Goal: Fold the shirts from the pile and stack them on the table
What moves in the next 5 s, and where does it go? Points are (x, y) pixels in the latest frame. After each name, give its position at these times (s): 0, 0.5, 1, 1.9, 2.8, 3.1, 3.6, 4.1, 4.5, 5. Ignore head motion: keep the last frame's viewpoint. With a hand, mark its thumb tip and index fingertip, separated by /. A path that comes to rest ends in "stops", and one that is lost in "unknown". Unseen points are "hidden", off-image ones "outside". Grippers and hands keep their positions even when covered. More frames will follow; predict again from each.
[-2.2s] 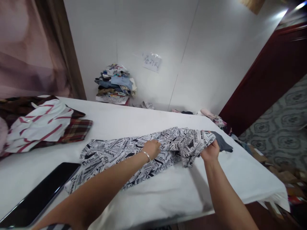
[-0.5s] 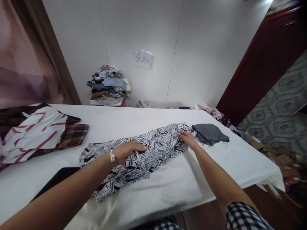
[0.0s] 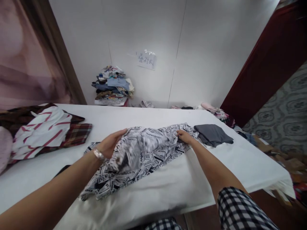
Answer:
black and white newspaper-print shirt: (142, 153) (142, 155) (148, 154) (150, 153) (146, 155) (140, 157) stops
left hand: (134, 135)/(135, 141) (119, 147)/(115, 153) (117, 151)/(113, 157) (107, 144)/(105, 150) (96, 161)/(99, 159) (106, 149)/(103, 143) (109, 151)/(113, 146) (105, 153)/(108, 147) (103, 154)/(108, 147) (105, 159)/(109, 150)
right hand: (178, 138)/(176, 138) (177, 133)/(176, 130) (176, 130)/(179, 132) (174, 129)/(176, 131) (173, 128)/(173, 128) (162, 135)/(162, 131) (163, 134)/(165, 130) (171, 127)/(171, 125) (185, 128)/(187, 128) unknown

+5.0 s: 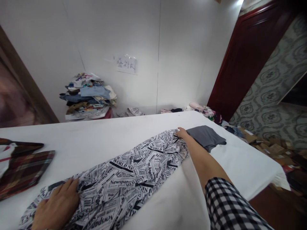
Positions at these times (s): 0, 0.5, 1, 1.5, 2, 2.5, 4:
black and white newspaper-print shirt: (127, 179) (128, 178) (143, 177) (143, 173) (144, 173) stops

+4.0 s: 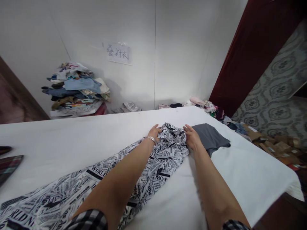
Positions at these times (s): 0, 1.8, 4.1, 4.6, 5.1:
black and white newspaper-print shirt: (134, 182) (134, 184) (138, 181) (133, 185) (131, 190)
left hand: (164, 131)/(160, 124) outside (74, 195)/(76, 196) (85, 183)/(89, 178) unknown
right hand: (184, 132)/(183, 126) (163, 143)/(161, 139) (99, 176)/(91, 182) (130, 162)/(136, 151) (96, 191)/(109, 164)

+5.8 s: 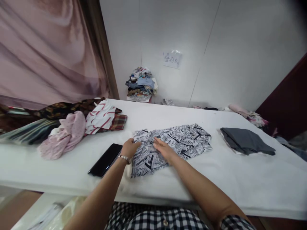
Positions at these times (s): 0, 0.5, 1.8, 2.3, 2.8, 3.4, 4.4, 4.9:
black and white newspaper-print shirt: (171, 145) (181, 143) (177, 144) (176, 143) (176, 144) (178, 145) (176, 144) (183, 117)
left hand: (141, 143)/(138, 145) (169, 125)/(167, 127) (163, 137)/(159, 135) (163, 139)/(155, 135) unknown
right hand: (153, 143)/(154, 136) (176, 130)/(169, 131) (178, 139)/(175, 134) (181, 139)/(177, 136) (190, 146)/(189, 141) (186, 149)/(187, 150) (187, 145)/(191, 149) (199, 132)/(198, 132)

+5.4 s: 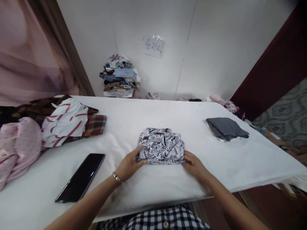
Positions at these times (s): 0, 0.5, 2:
left hand: (144, 159)/(144, 146) (150, 145)/(149, 139) (152, 153)/(161, 147)

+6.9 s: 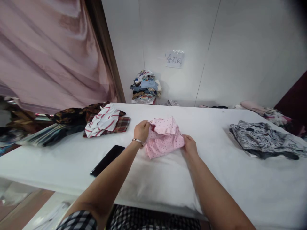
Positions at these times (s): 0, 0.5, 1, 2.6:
pink dotted shirt with white collar: (164, 137) (161, 143) (160, 145) (181, 145)
left hand: (149, 124)/(151, 128) (159, 153)/(162, 150) (147, 146)/(150, 139) (165, 116)/(166, 120)

